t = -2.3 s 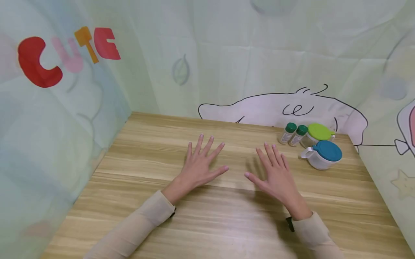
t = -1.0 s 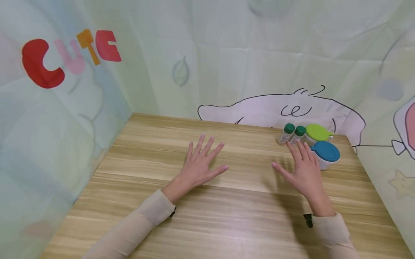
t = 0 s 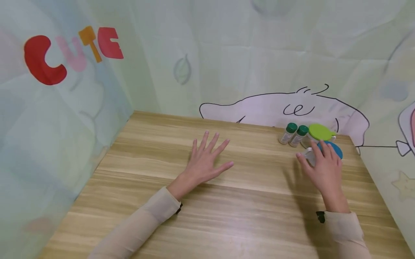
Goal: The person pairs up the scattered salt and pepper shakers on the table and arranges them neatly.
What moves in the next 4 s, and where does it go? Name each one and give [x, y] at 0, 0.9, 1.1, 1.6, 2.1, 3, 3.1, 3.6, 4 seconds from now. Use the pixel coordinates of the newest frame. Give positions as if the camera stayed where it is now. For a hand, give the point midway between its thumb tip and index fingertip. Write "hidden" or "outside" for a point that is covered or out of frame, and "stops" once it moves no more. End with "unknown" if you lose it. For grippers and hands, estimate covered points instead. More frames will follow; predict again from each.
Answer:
right hand: [295, 147] [306, 147] [308, 147] [308, 148] stops

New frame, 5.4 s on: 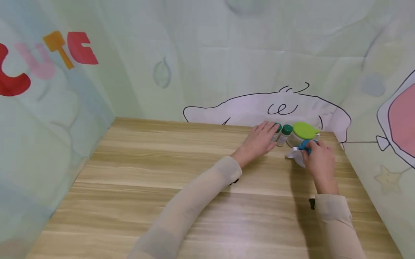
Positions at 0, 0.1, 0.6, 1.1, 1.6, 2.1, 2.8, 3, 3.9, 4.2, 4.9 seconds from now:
small shaker with dark green cap: [276, 132] [276, 132] [276, 132] [275, 133] [275, 133] [274, 131] [258, 131] [249, 130] [222, 129] [208, 131] [186, 137]
left hand: [268, 133] [269, 133] [271, 131] [270, 129] [270, 129] [269, 127] [254, 126] [246, 125] [219, 124] [204, 126] [182, 131]

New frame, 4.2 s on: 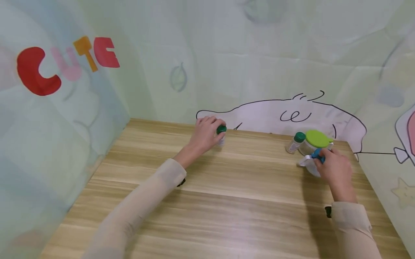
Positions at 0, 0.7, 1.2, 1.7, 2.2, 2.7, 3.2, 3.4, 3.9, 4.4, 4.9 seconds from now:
small shaker with dark green cap: [220, 135] [199, 139] [188, 141] [184, 142] stops
left hand: [217, 130] [195, 133] [184, 135] [180, 136] stops
right hand: [307, 158] [308, 159] [307, 159] [307, 160] [307, 160] [308, 158] [309, 153] [311, 151] [314, 152] stops

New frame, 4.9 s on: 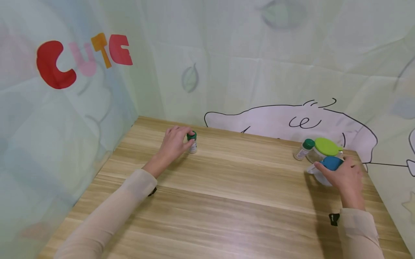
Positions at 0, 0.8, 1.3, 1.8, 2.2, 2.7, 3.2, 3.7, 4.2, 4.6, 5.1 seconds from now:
clear seasoning jar with blue lid: [328, 171] [328, 172] [327, 172] [324, 170] [319, 167] [306, 160] [290, 157] [274, 154] [257, 153] [244, 153] [233, 151]
right hand: [324, 160] [323, 161] [322, 162] [318, 159] [313, 156] [299, 150] [282, 148] [264, 145] [248, 144] [235, 145] [223, 143]

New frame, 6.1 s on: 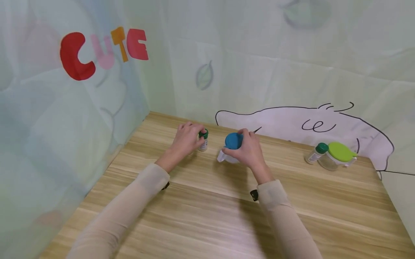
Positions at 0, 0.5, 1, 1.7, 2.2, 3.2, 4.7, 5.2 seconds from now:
clear seasoning jar with blue lid: [233, 147] [230, 147] [227, 147] [223, 147] [220, 147] stops
right hand: [223, 140] [220, 140] [218, 140] [213, 140] [210, 140] [207, 139] [210, 146] [210, 146]

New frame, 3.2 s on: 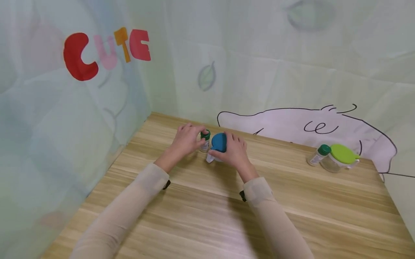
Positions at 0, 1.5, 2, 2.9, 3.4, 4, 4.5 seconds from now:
right hand: [209, 140] [212, 147] stops

